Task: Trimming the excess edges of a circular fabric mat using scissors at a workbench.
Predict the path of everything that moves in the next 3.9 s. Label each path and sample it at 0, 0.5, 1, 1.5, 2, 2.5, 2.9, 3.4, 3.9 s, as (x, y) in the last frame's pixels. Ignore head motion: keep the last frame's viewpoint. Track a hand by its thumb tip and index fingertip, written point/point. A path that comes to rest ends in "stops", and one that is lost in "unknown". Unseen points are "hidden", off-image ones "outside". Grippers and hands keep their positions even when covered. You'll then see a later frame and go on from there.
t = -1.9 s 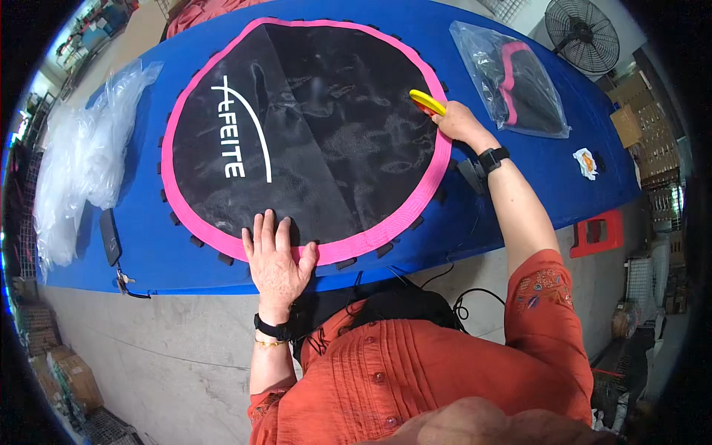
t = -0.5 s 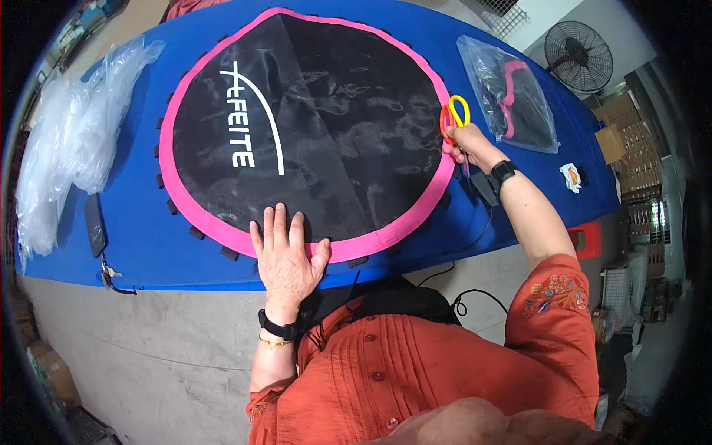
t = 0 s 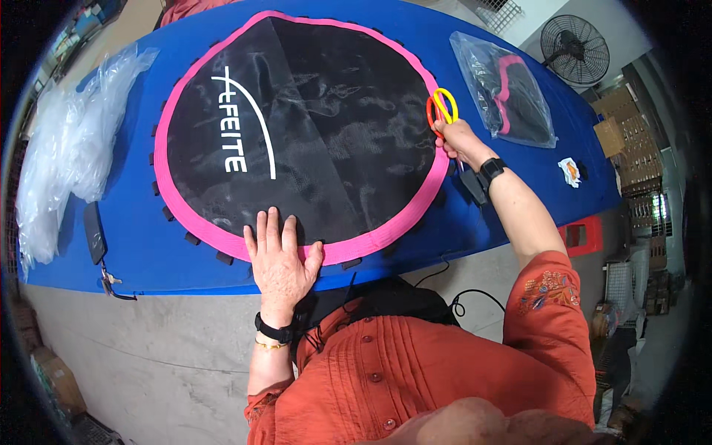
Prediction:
scissors with yellow and orange handles: (447, 122) (442, 121) (444, 124) (431, 132) (436, 133) (433, 136) (443, 149) (431, 150) (420, 169)
right hand: (433, 122)/(434, 129) (431, 121)/(430, 129) (431, 124)/(428, 132) (416, 132)/(416, 141) (420, 134)/(423, 141) (419, 138)/(422, 147) (429, 150)/(431, 160) (418, 151)/(422, 161) (405, 174)/(407, 178)

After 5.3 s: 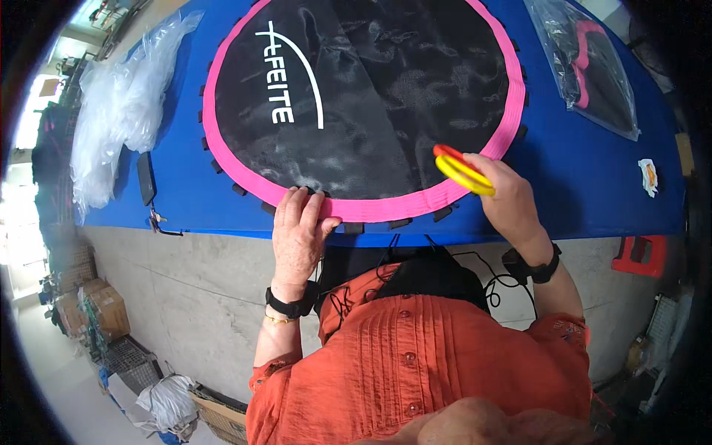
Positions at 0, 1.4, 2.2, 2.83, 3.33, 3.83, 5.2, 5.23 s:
scissors with yellow and orange handles: (476, 176) (427, 148) (412, 160) (352, 180) (335, 169) (309, 184) (295, 155) (299, 152)
left hand: (341, 221)/(318, 191) (339, 210)/(326, 184) (342, 207)/(331, 182) (293, 187)/(275, 169) (290, 188)/(267, 169) (278, 187)/(254, 174) (274, 185)/(265, 170) (273, 185)/(265, 170)
right hand: (476, 175)/(471, 154) (436, 149)/(426, 122) (420, 160)/(409, 137) (362, 182)/(347, 158) (342, 171)/(328, 148) (320, 186)/(310, 166) (300, 157)/(299, 141) (305, 153)/(303, 138)

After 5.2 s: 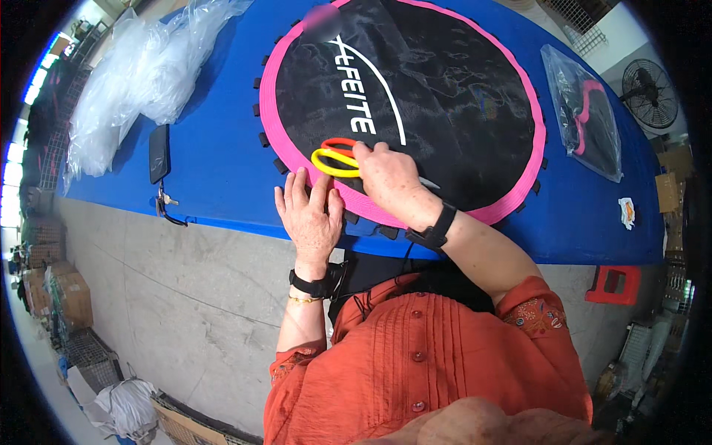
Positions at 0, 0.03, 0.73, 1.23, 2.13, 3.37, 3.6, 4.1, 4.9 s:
scissors with yellow and orange handles: (358, 165) (363, 163) (401, 158) (426, 175) (439, 193) (464, 168) (465, 176) (462, 167) (467, 167)
left hand: (332, 191)/(324, 174) (332, 190)/(324, 174) (350, 189)/(323, 172) (348, 189)/(321, 172) stops
right hand: (364, 168)/(364, 152) (370, 165)/(369, 150) (407, 161)/(407, 148) (433, 179)/(432, 166) (446, 194)/(443, 174) (470, 178)/(467, 153) (471, 181)/(470, 159) (468, 170)/(467, 151) (476, 172)/(473, 153)

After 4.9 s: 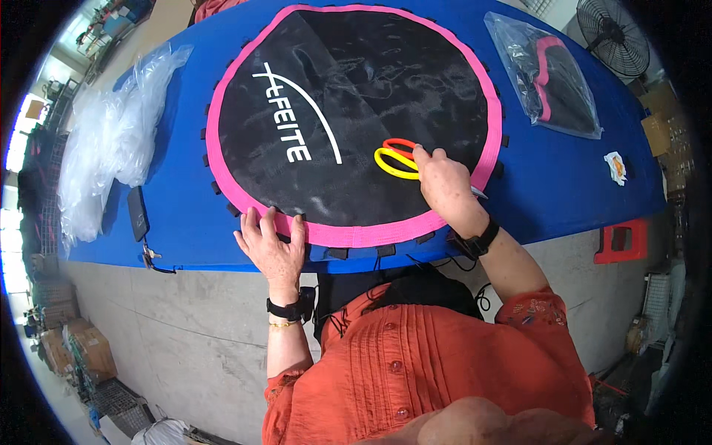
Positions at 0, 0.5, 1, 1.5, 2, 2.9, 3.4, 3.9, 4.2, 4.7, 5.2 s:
scissors with yellow and orange handles: (418, 166) (415, 169) (403, 154) (402, 149) (422, 182) (437, 190) (439, 192) (438, 199) (430, 191) (446, 216) (447, 213)
right hand: (428, 169)/(421, 150) (422, 171)/(419, 152) (410, 154)/(405, 135) (407, 149)/(404, 135) (430, 181)/(424, 164) (443, 192)/(438, 172) (446, 192)/(440, 172) (444, 198)/(438, 178) (439, 193)/(432, 171) (456, 216)/(445, 194) (453, 211)/(445, 192)

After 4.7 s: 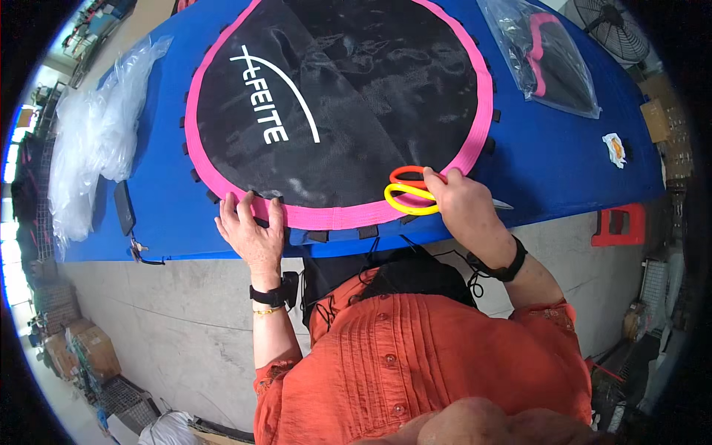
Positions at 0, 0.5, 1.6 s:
scissors with yellow and orange handles: (434, 194) (435, 191) (411, 155)
right hand: (444, 194)/(432, 171) (441, 188)/(432, 169) (419, 156)/(411, 135)

